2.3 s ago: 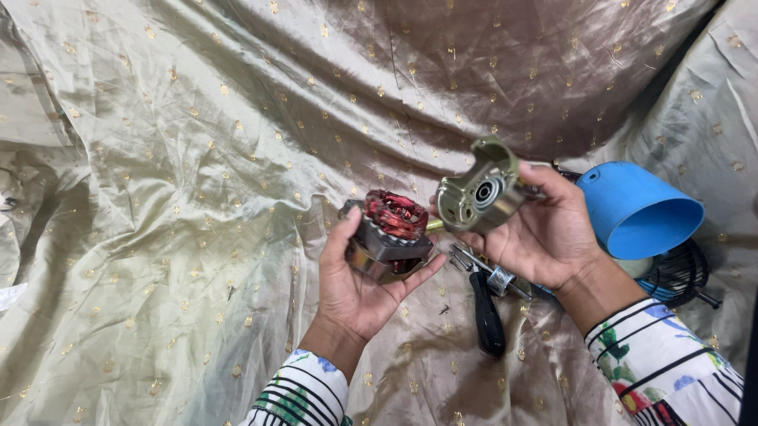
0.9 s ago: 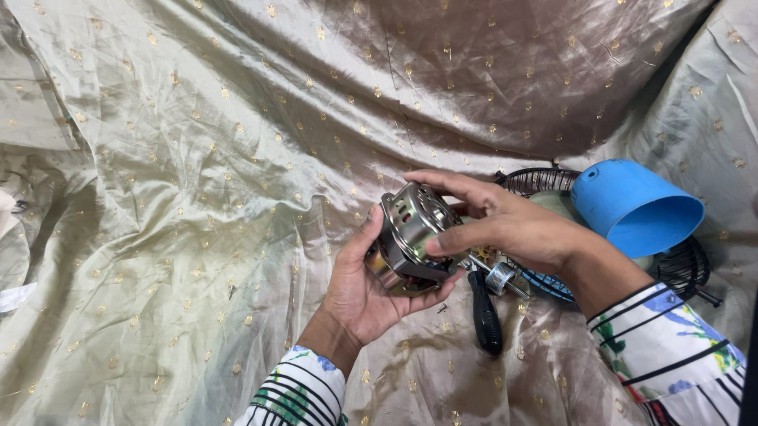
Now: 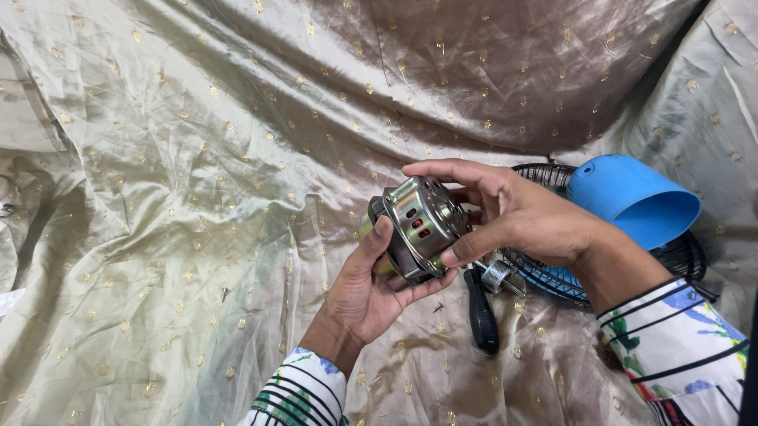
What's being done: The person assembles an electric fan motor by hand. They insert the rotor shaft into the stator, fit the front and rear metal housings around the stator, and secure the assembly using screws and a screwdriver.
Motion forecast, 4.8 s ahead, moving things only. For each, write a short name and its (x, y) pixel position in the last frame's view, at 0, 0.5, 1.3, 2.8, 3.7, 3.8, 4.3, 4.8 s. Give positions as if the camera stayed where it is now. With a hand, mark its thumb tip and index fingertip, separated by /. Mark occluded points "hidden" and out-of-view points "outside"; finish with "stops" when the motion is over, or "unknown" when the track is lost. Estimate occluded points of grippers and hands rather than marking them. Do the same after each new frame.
right hand: (450, 265)/(400, 173) (445, 260)/(395, 171) (431, 243)/(393, 170) (428, 247)/(394, 168) (433, 254)/(396, 164) stops

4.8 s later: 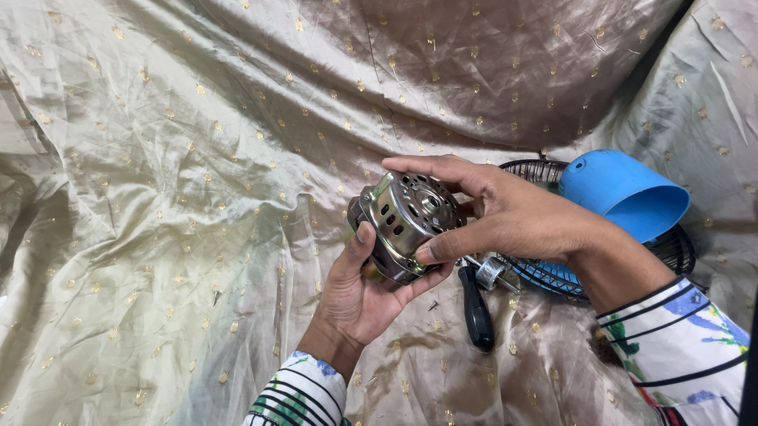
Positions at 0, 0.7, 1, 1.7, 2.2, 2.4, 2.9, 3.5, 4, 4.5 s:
square stator with red windings: (386, 250) (380, 257) (383, 272) (418, 288) (409, 303) (410, 304) (402, 313) (399, 318) stops
deep vented metal motor housing: (413, 217) (403, 222) (400, 230) (426, 250) (409, 269) (409, 271) (403, 284) (397, 290) stops
shallow metal motor housing: (374, 267) (369, 270) (370, 285) hidden hidden hidden hidden hidden hidden hidden
left hand: (360, 226)/(407, 206) (355, 226)/(404, 208) (345, 228)/(401, 220) (374, 231)/(417, 247) (406, 251)/(412, 266) (402, 250)/(411, 267) (389, 253)/(396, 274) (384, 268)/(380, 285) stops
right hand: (425, 259)/(383, 166) (412, 262)/(383, 172) (404, 260)/(389, 199) (407, 272)/(419, 225) (426, 245)/(430, 245) (424, 252)/(417, 272) (417, 265)/(413, 278) (411, 276)/(410, 285) (414, 276)/(413, 268) (415, 276)/(421, 276)

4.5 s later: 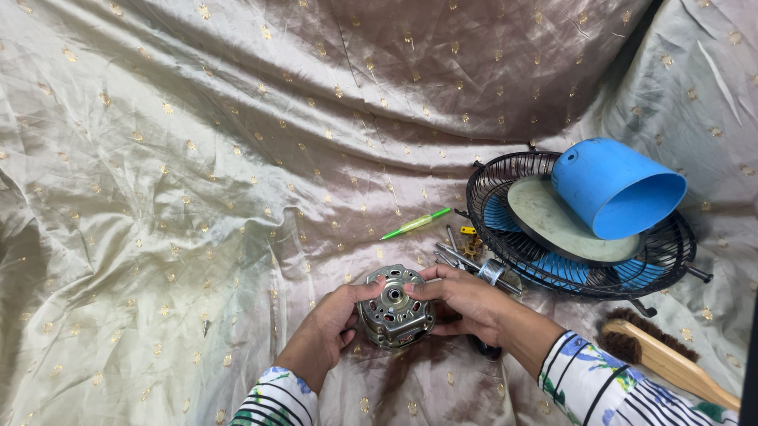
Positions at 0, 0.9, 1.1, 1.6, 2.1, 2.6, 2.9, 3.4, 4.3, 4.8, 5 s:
square stator with red windings: (396, 333) (399, 333) (398, 332) (397, 336) (400, 335) (401, 340) (400, 335) (399, 326) (401, 315) stops
left hand: (381, 280)/(378, 296) (361, 269)/(370, 301) (361, 290)/(362, 300) (357, 295)/(360, 307) (358, 295)/(366, 305) (359, 298)/(360, 316) (359, 296)/(365, 305) (359, 290)/(361, 304) (349, 291)/(352, 293) (388, 286)/(353, 267) (442, 338)/(355, 276)
right hand: (407, 288)/(414, 285) (418, 279)/(412, 287) (415, 275)/(411, 284) (410, 276)/(409, 283) (412, 276)/(412, 286) (415, 282)/(415, 290) (415, 274)/(419, 291) (415, 268)/(414, 279) (430, 252)/(424, 262) (484, 289)/(477, 276) (483, 312)/(489, 297)

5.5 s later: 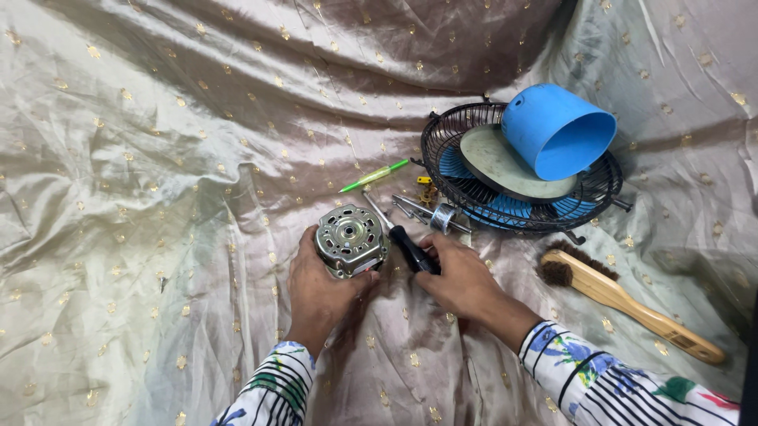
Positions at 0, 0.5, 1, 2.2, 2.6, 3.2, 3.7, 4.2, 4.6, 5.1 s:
square stator with red windings: (354, 259) (351, 262) (347, 264) (347, 264) (347, 264) (337, 263) (339, 249) stops
deep vented metal motor housing: (349, 237) (344, 239) (341, 240) (341, 240) (341, 240) (337, 223) (387, 210) (394, 208) stops
shallow metal motor housing: (352, 277) (352, 277) (352, 277) hidden hidden hidden (323, 271) (326, 269) (329, 268) (332, 266)
rotor with steel shaft: (442, 218) (439, 214) (398, 205) (309, 213) (300, 210) (304, 198) (304, 198) (304, 198) (315, 198) (338, 190)
black-handled screwdriver: (406, 245) (403, 264) stops
left hand: (374, 277)/(313, 227) (369, 280)/(302, 231) (284, 209)/(292, 205) (334, 224)/(299, 203) (326, 215)/(292, 197) (356, 294)/(308, 221) (360, 284)/(320, 230) (364, 291)/(314, 229) (362, 287)/(316, 230) (358, 267)/(298, 216)
right hand: (421, 279)/(427, 246) (445, 252)/(427, 210) (386, 216)/(401, 189) (409, 220)/(393, 206) (382, 220)/(379, 208) (340, 265)/(351, 193) (379, 234)/(408, 187) (339, 207)/(331, 180) (317, 222)/(317, 193) (353, 215)/(340, 178)

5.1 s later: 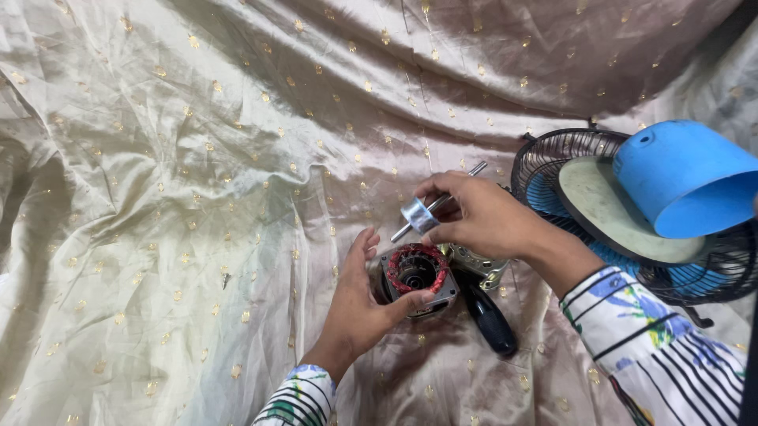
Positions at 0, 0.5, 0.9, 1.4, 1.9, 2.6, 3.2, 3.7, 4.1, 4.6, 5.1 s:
square stator with red windings: (416, 277) (416, 277) (413, 278) (415, 277) (420, 276) (429, 239) (434, 228) (434, 234) (443, 220) (437, 233) (427, 238)
shallow metal motor housing: (397, 291) hidden hidden hidden hidden (404, 251) (406, 237) (407, 240) (410, 228) (411, 236) (401, 238)
rotor with steel shaft: (419, 215) (417, 263) (415, 268) (416, 269) (425, 267) (434, 230) (443, 216) (445, 224) (459, 208) (454, 222) (444, 228)
left hand: (426, 299)/(367, 230) (435, 320)/(376, 237) (430, 322)/(373, 235) (432, 320)/(381, 243) (439, 318)/(397, 255) (451, 280)/(407, 219) (457, 267)/(406, 202) (461, 274)/(410, 200) (441, 258)/(374, 184) (418, 250)/(417, 235) (400, 238)/(409, 231)
right hand: (427, 241)/(418, 197) (450, 261)/(403, 244) (426, 238)/(431, 164) (417, 250)/(414, 236) (423, 246)/(422, 232) (437, 201)/(451, 191) (444, 198)/(449, 188) (432, 194)/(466, 204) (456, 190)/(458, 191) (464, 215)/(459, 212) (454, 222)/(452, 220)

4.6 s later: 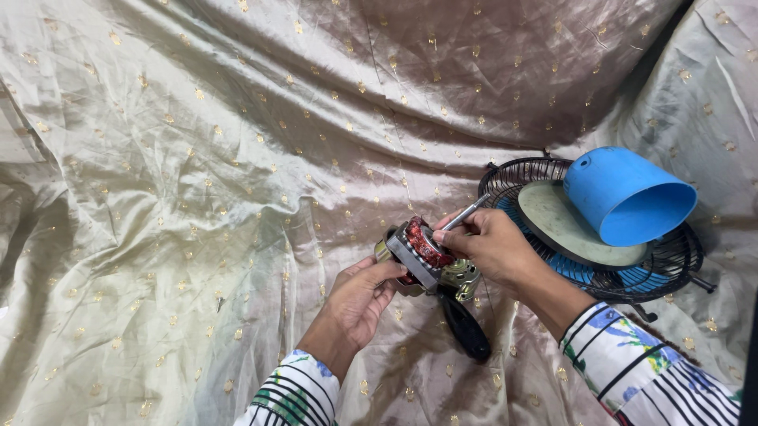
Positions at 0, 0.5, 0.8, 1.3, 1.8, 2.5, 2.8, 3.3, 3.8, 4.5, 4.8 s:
square stator with red windings: (417, 253) (408, 258) (394, 273) (372, 276) (370, 267) (400, 233) (404, 227) (438, 242) (432, 229) (416, 232) (423, 237)
shallow metal motor housing: (393, 257) (384, 258) (374, 268) (357, 277) (371, 248) (383, 211) (386, 201) (413, 191) (398, 179) (373, 209) (403, 212)
rotor with steel shaft: (430, 240) (422, 247) (406, 262) (384, 262) (393, 273) (411, 248) (411, 238) (412, 223) (412, 208) (390, 222) (415, 231)
left hand: (401, 268)/(399, 256) (384, 258)/(391, 253) (378, 248)/(389, 251) (362, 253)/(374, 253) (393, 253)/(375, 246) (415, 228)/(398, 200) (393, 195)/(392, 180) (440, 216)/(395, 159) (405, 185)/(382, 156) (352, 186)/(376, 193) (401, 212)/(405, 195)
right hand: (439, 236)/(435, 234) (431, 242)/(429, 241) (411, 264)/(419, 259) (391, 247)/(390, 245) (405, 278)/(417, 285) (418, 260)/(420, 274) (415, 254)/(403, 264) (432, 257)/(426, 256) (436, 247)/(430, 255) (436, 253)/(423, 263) (438, 243)/(439, 241)

